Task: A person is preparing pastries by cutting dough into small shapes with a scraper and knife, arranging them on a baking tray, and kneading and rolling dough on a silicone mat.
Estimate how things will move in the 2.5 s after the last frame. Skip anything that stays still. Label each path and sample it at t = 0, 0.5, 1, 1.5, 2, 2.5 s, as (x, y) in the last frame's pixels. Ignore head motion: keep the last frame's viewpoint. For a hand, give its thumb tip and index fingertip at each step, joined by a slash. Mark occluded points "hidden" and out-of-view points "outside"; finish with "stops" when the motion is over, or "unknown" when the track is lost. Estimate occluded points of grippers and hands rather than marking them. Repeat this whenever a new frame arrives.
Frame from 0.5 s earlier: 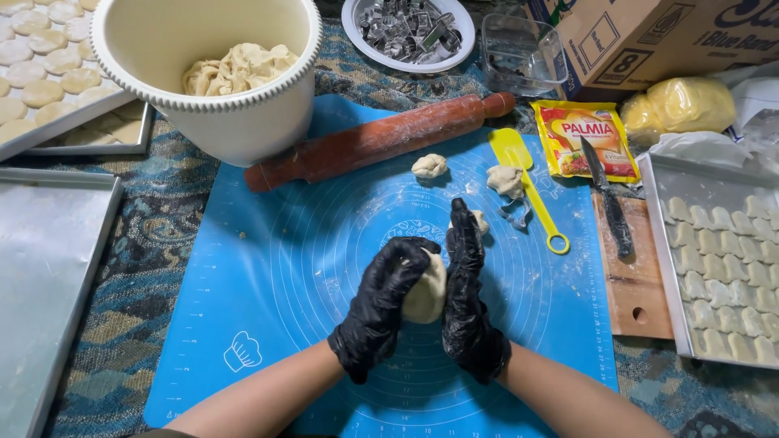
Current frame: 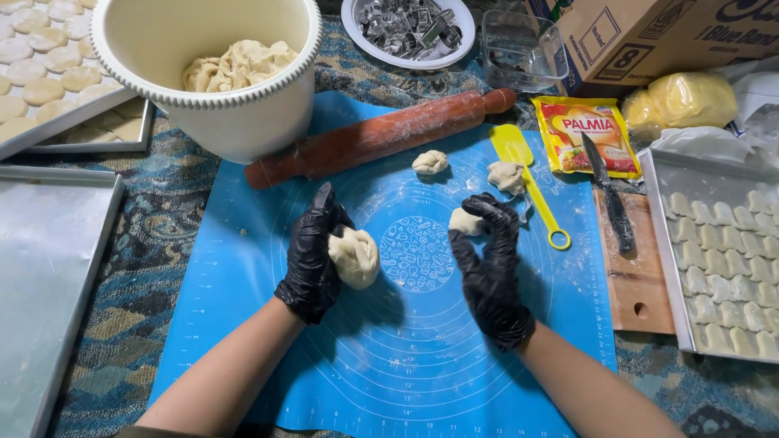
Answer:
large lump of pale dough: (354, 257) (368, 231) (360, 234) (353, 221) (349, 224) (378, 220)
black-handled knife: (607, 195) (606, 192) (603, 159) (551, 163) (532, 152) (426, 230)
left hand: (334, 195)/(353, 218) (388, 247)/(397, 212) (387, 227)/(366, 232) (376, 227)/(357, 182) (364, 259)/(334, 206) (383, 249)/(366, 205)
right hand: (452, 231)/(470, 206) (583, 197)/(620, 179) (594, 171)/(592, 167) (542, 179)/(556, 168) (515, 191)/(523, 173) (428, 274)/(442, 239)

